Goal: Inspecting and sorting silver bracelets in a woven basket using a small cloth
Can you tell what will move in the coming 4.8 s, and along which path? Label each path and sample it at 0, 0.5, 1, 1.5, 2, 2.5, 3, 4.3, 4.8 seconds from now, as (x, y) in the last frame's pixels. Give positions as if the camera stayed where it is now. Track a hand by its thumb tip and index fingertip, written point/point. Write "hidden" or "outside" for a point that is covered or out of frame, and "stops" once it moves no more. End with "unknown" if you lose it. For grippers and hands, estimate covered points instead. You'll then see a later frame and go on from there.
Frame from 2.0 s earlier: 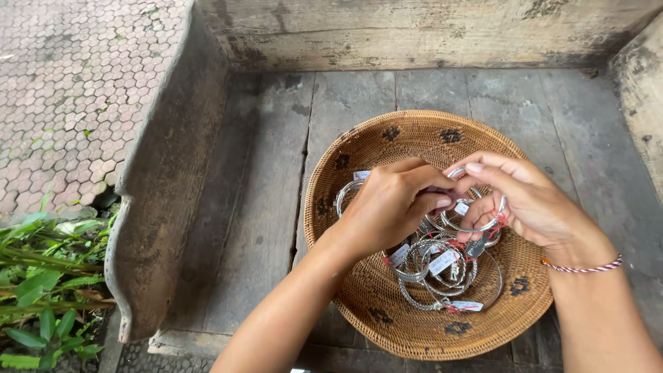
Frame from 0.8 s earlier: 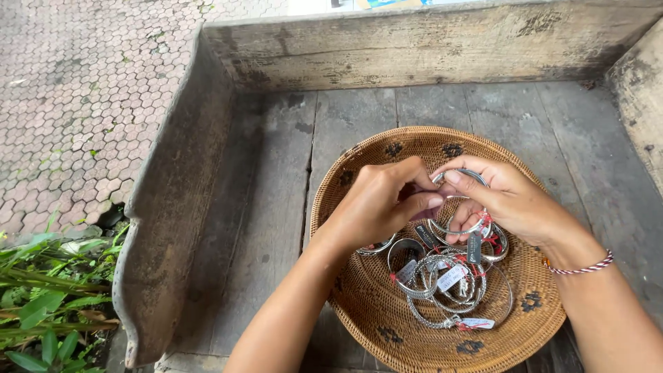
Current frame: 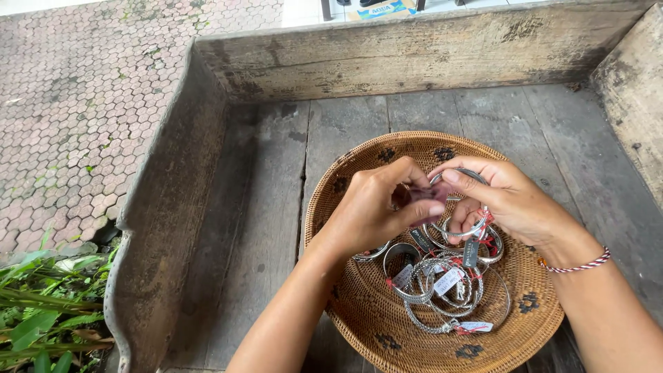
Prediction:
small purple cloth: (425, 195) (423, 199) (407, 191) (402, 187) (394, 182) (393, 180) (393, 184) (390, 180) (396, 174)
silver bangle with oval white stone: (458, 202) (457, 200) (440, 173) (438, 178) (431, 191) (435, 189) (429, 200) (417, 205) (433, 180)
left hand: (442, 212)/(424, 195) (440, 212)/(421, 191) (423, 181)/(400, 186) (421, 192)/(401, 172) (415, 175)/(404, 179) (411, 177)/(418, 169) (418, 178)/(404, 191) (423, 185)/(400, 190) (406, 181)/(413, 156)
right hand: (444, 177)/(428, 183) (444, 175)/(424, 171) (456, 193)/(426, 158) (466, 174)/(432, 169) (458, 180)/(436, 165) (458, 175)/(436, 157) (448, 181)/(430, 171) (439, 196)/(416, 179) (459, 173)/(437, 156)

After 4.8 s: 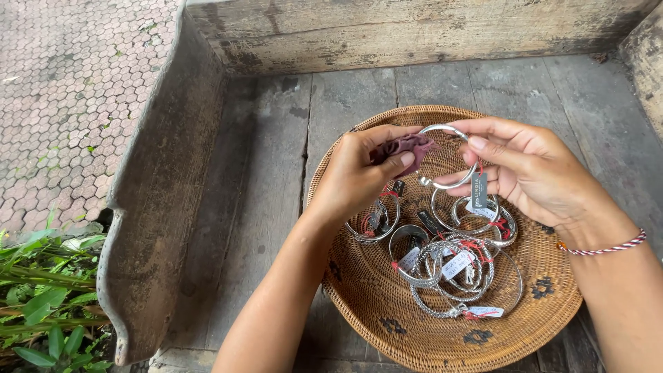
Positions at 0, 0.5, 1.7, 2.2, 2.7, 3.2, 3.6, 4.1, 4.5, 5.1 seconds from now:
small purple cloth: (404, 150) (407, 151) (410, 151) (407, 153) (413, 157) (416, 171) (421, 181) (422, 188) (422, 185) (426, 171)
silver bangle with oval white stone: (444, 156) (438, 174) (433, 177) (430, 185) (437, 192) (438, 193) (444, 186) (448, 186) (447, 182) (436, 151)
left hand: (415, 158)/(424, 131) (424, 152)/(396, 170) (423, 154)/(402, 168) (434, 161)/(387, 169) (428, 162)/(429, 157) (437, 182)/(416, 180) (445, 196)/(418, 192) (445, 203)/(423, 198) (442, 202)/(424, 192) (445, 182)/(421, 182)
right hand: (473, 149)/(450, 131) (464, 163)/(437, 141) (456, 168)/(431, 144) (454, 174)/(432, 159) (451, 179)/(433, 159) (450, 181)/(436, 148) (451, 187)/(440, 154) (452, 192)/(439, 156) (452, 185)/(442, 152) (457, 153)/(440, 159)

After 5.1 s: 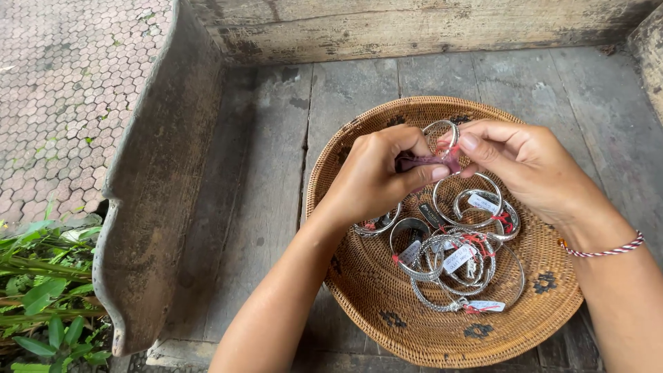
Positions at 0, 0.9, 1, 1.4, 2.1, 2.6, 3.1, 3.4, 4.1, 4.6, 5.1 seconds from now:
small purple cloth: (429, 163) (424, 148) (425, 146) (414, 138) (426, 156) (421, 155) (415, 157) (420, 155) (422, 153) (424, 148) (427, 155)
silver bangle with oval white stone: (439, 142) (457, 176) (457, 176) (436, 161) (457, 185) (460, 189) (452, 179) (444, 187) (449, 173) (449, 170) (446, 179)
left hand: (448, 174)/(423, 174) (444, 155)/(442, 150) (444, 151)/(442, 147) (435, 137)/(419, 134) (437, 160)/(439, 153) (431, 163)/(434, 158) (429, 158)/(440, 150) (440, 163)/(408, 165) (431, 152)/(438, 146) (432, 151)/(439, 147) (448, 164)/(418, 160)
right hand: (461, 144)/(443, 151) (458, 159)/(453, 169) (459, 156)/(449, 165) (461, 151)/(439, 160) (451, 165)/(460, 190) (457, 165)/(446, 186) (464, 160)/(453, 182) (460, 168)/(441, 177) (469, 160)/(457, 162) (471, 156)/(457, 158) (463, 170)/(448, 176)

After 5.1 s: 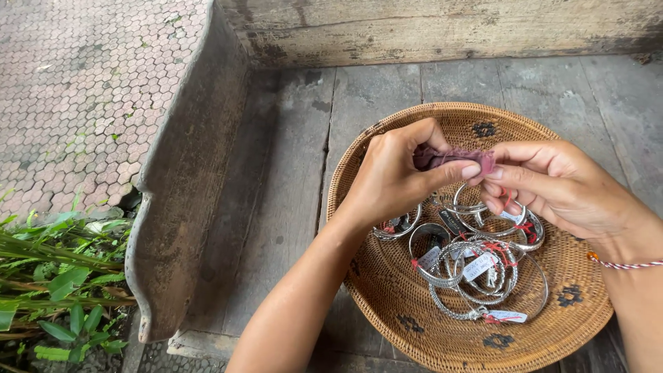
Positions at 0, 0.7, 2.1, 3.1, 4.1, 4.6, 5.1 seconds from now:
small purple cloth: (454, 160) (445, 153) (446, 157) (456, 158) (443, 151) (464, 158) (463, 179)
silver bangle with oval white stone: (471, 184) (472, 176) (472, 174) (474, 178) (472, 160) (472, 196) (501, 185)
left hand: (475, 169)/(443, 165) (462, 157)/(465, 154) (458, 152)/(459, 150) (465, 157)/(453, 161) (451, 148)/(462, 133) (466, 147)/(449, 169) (465, 168)/(463, 158)
right hand: (489, 177)/(473, 182) (496, 165)/(480, 165) (493, 163)/(475, 169) (490, 170)/(477, 175) (507, 154)/(484, 153) (477, 169)/(461, 179) (474, 200)/(482, 216)

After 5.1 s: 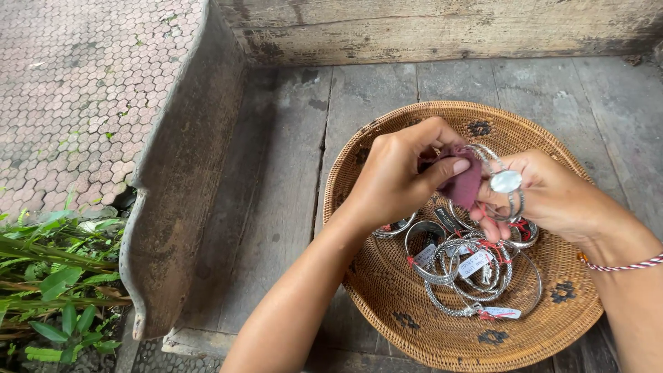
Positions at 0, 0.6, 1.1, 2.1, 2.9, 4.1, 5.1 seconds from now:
small purple cloth: (460, 177) (455, 185) (454, 160) (456, 137) (483, 145) (445, 140) (444, 143)
silver bangle with oval white stone: (497, 183) (488, 190) (481, 186) (469, 182) (472, 180) (463, 170) (464, 172)
left hand: (462, 166)/(460, 155) (469, 174)/(474, 149) (454, 153)/(455, 152) (466, 142)/(470, 130) (468, 156)/(480, 149) (444, 152)/(435, 150) (445, 156)/(435, 154)
right hand: (470, 199)/(479, 215) (472, 200)/(462, 216) (494, 185)/(450, 158) (495, 162)/(448, 162) (489, 168)/(458, 145) (479, 200)/(458, 135) (483, 198)/(458, 137)

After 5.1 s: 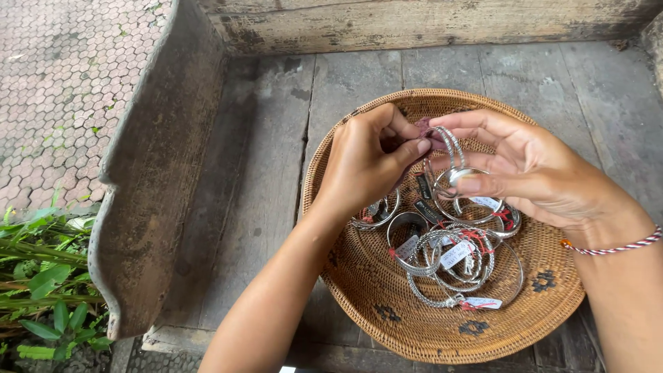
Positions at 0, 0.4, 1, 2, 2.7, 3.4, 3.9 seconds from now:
small purple cloth: (424, 133) (452, 131) (451, 131) (439, 125) (439, 124) (433, 122) (423, 124)
silver bangle with oval white stone: (444, 163) (452, 173) (453, 174) (446, 170) (450, 171) (449, 167) (449, 158)
left hand: (425, 146)/(415, 145) (435, 138)/(444, 143) (430, 138)/(438, 145) (431, 137)/(423, 143) (443, 139)/(435, 134) (425, 138)/(420, 139) (436, 141)/(409, 141)
right hand: (464, 189)/(440, 127) (470, 156)/(435, 142) (469, 161)/(436, 132) (464, 164)/(431, 138) (466, 164)/(435, 141) (467, 165)/(443, 143) (467, 190)/(454, 124)

